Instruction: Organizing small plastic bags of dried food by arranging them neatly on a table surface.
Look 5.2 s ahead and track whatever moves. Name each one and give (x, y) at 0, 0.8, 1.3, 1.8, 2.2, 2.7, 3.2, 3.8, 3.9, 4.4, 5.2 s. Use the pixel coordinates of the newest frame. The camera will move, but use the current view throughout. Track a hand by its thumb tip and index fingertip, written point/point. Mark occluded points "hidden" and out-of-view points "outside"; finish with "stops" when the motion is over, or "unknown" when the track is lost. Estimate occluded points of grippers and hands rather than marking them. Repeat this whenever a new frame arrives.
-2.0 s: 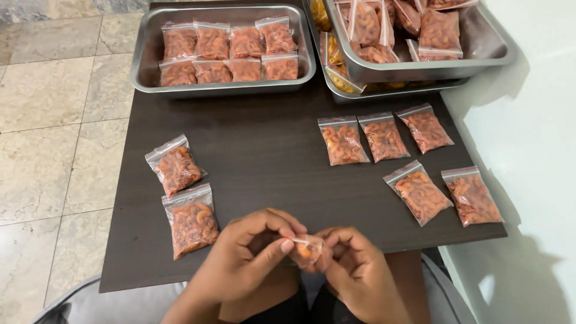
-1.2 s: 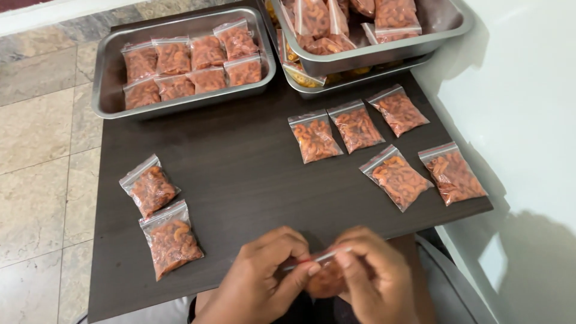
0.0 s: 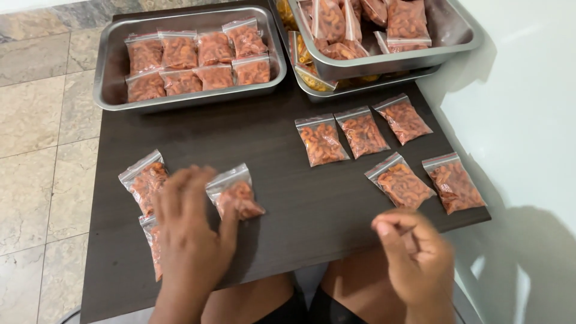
small zip bag of orange snacks: (236, 194) (204, 177) stops
small zip bag of orange snacks: (400, 183) (326, 211) (324, 233) (335, 250) (338, 242) (345, 264) (280, 226) (200, 214) (218, 227) stops
small zip bag of orange snacks: (321, 140) (321, 140) (321, 140) (321, 140) (321, 140) (321, 140) (321, 140) (318, 189) (327, 218) (339, 243) (343, 260)
left hand: (227, 198)/(212, 170) (307, 240)/(313, 227) (315, 227)/(313, 229) (330, 249)/(327, 248) (326, 250)/(315, 257) (330, 255)/(326, 240) (254, 214)/(250, 218) (265, 214)/(262, 197) (294, 231)/(286, 183) (333, 241)/(327, 245) (329, 245)/(326, 250)
right hand: (385, 225)/(379, 224) (324, 229)/(325, 223) (311, 255)/(316, 235) (340, 251)/(336, 234) (359, 234)/(364, 221) (331, 251)/(325, 253) (357, 202)/(356, 200) (337, 208)/(335, 201) (336, 222)/(340, 204) (356, 226)/(350, 232) (339, 248)/(338, 250)

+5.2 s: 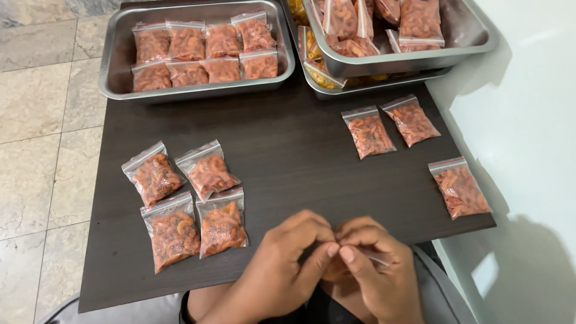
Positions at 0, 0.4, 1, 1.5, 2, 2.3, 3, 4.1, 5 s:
small zip bag of orange snacks: (347, 261) (334, 246) (353, 254) (358, 260) (348, 272) (349, 270) (300, 213) (255, 155) (255, 155)
small zip bag of orange snacks: (459, 188) (459, 188) (459, 188) (459, 188) (459, 188) (459, 188) (459, 188) (355, 266) (348, 263)
left hand: (334, 245)/(331, 250) (317, 227)/(311, 235) (334, 245)/(311, 261) (332, 256)/(325, 261) (335, 263)/(326, 269) (337, 276)/(324, 286) (281, 202)/(252, 169) (352, 243)/(359, 244) (340, 240)/(340, 243)
right hand: (343, 248)/(342, 251) (370, 257)/(370, 210) (376, 241)/(352, 245) (382, 233)/(372, 236) (364, 247)/(359, 251) (330, 276)/(328, 240) (441, 218)/(431, 220) (357, 247)/(353, 241) (347, 245)/(340, 247)

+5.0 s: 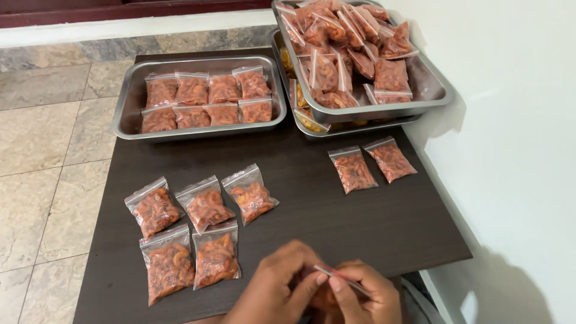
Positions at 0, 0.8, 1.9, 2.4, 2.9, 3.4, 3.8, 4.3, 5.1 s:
small zip bag of orange snacks: (331, 293) (260, 234) (252, 238) stops
small zip bag of orange snacks: (353, 169) (327, 233) (321, 261) (329, 291) (315, 276) (339, 296) (320, 271) (315, 214) (309, 204)
small zip bag of orange snacks: (390, 159) (390, 159) (390, 159) (390, 159) (390, 159) (390, 159) (390, 159) (390, 159) (354, 259)
left hand: (325, 272)/(325, 274) (274, 247)/(263, 206) (320, 267)/(304, 281) (322, 276)/(319, 282) (321, 271)/(290, 297) (328, 286)/(326, 283) (305, 259)/(300, 271) (269, 245)/(267, 249) (319, 284)/(319, 254)
right hand: (333, 277)/(326, 279) (331, 252)/(328, 229) (357, 269)/(355, 254) (347, 273)/(337, 277) (325, 297)/(315, 273) (333, 285)/(334, 287) (355, 290)/(371, 247) (324, 237)/(335, 202) (357, 267)/(366, 268)

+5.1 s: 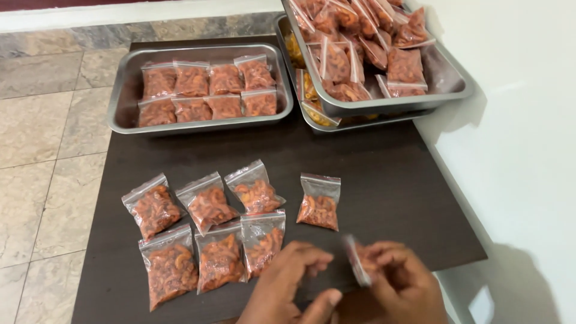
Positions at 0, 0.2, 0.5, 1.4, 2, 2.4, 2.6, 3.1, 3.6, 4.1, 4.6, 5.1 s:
small zip bag of orange snacks: (364, 261) (360, 301) (350, 312) (366, 310) (342, 293) outside (350, 305) (331, 316) (360, 303) (343, 288) (345, 280) (334, 297)
left hand: (332, 292)/(331, 258) (354, 300)/(356, 274) (356, 303)/(350, 308) (342, 301)/(339, 260) (350, 314)/(354, 316) (347, 315)/(340, 297) (335, 294)/(329, 301) (321, 290)/(325, 250) (335, 300)/(326, 308) (332, 291)/(322, 273) (335, 295)/(326, 256) (325, 313)/(324, 246)
right hand: (368, 269)/(378, 270) (363, 300)/(368, 287) (361, 295)/(357, 302) (358, 305)/(351, 301) outside/(342, 287) (363, 318)/(354, 311) (423, 297)/(409, 295) outside/(344, 302) (374, 285)/(399, 273) (353, 296)/(360, 275) (352, 301)/(360, 258) (339, 316)/(356, 249)

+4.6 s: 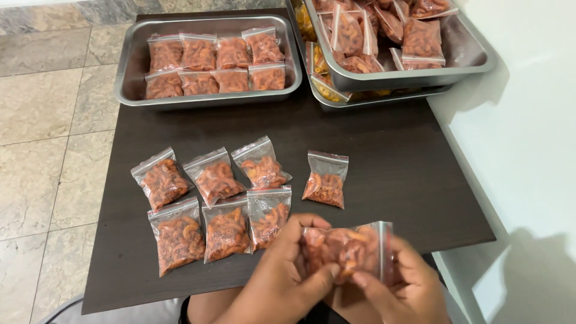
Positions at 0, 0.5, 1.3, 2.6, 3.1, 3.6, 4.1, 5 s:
small zip bag of orange snacks: (326, 179) (326, 179) (326, 179) (321, 191) (333, 241) (352, 248) (357, 255) (356, 249)
small zip bag of orange snacks: (347, 253) (335, 269) (339, 268) (397, 185) (391, 140) (395, 143) stops
left hand: (337, 269)/(329, 231) (326, 285)/(327, 222) (330, 273)/(337, 243) (349, 252)/(341, 208) (345, 263)/(347, 248) (338, 254)/(337, 219) (345, 253)/(345, 228) (327, 231)/(332, 239)
right hand: (354, 276)/(363, 235) (340, 290)/(360, 227) (340, 283)/(340, 263) (404, 195)/(401, 189) (375, 167)/(397, 130) (345, 258)/(342, 242) (372, 251)/(368, 244) (379, 263)/(392, 222)

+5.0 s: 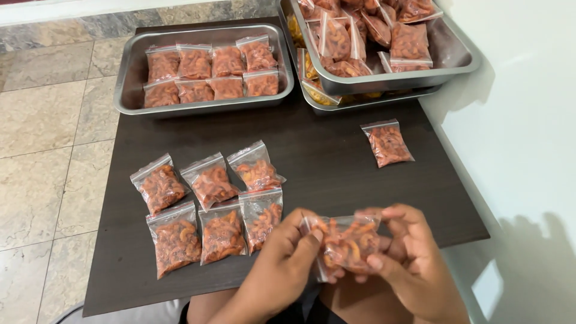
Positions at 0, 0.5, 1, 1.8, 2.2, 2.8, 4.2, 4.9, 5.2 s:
small zip bag of orange snacks: (261, 219) (261, 219) (261, 219) (261, 219) (261, 219) (261, 219) (273, 209) (306, 206) (300, 209)
small zip bag of orange snacks: (347, 245) (348, 247) (357, 249) (364, 245) (337, 182) (323, 180) (407, 190) (414, 205) (414, 205)
left hand: (320, 229)/(324, 237) (324, 224)/(325, 215) (330, 225)/(342, 227) (350, 252)/(347, 250) (324, 242)/(319, 227) (269, 235)/(266, 220) (302, 246)/(288, 214) (320, 247)/(319, 198) (310, 232)/(313, 208)
right hand: (370, 258)/(382, 218) (384, 234)/(361, 257) (368, 259)/(367, 251) (384, 260)/(374, 248) (389, 213)/(388, 198) (320, 179)/(321, 187) (401, 212)/(425, 174) (326, 242)/(320, 215) (340, 237)/(333, 212)

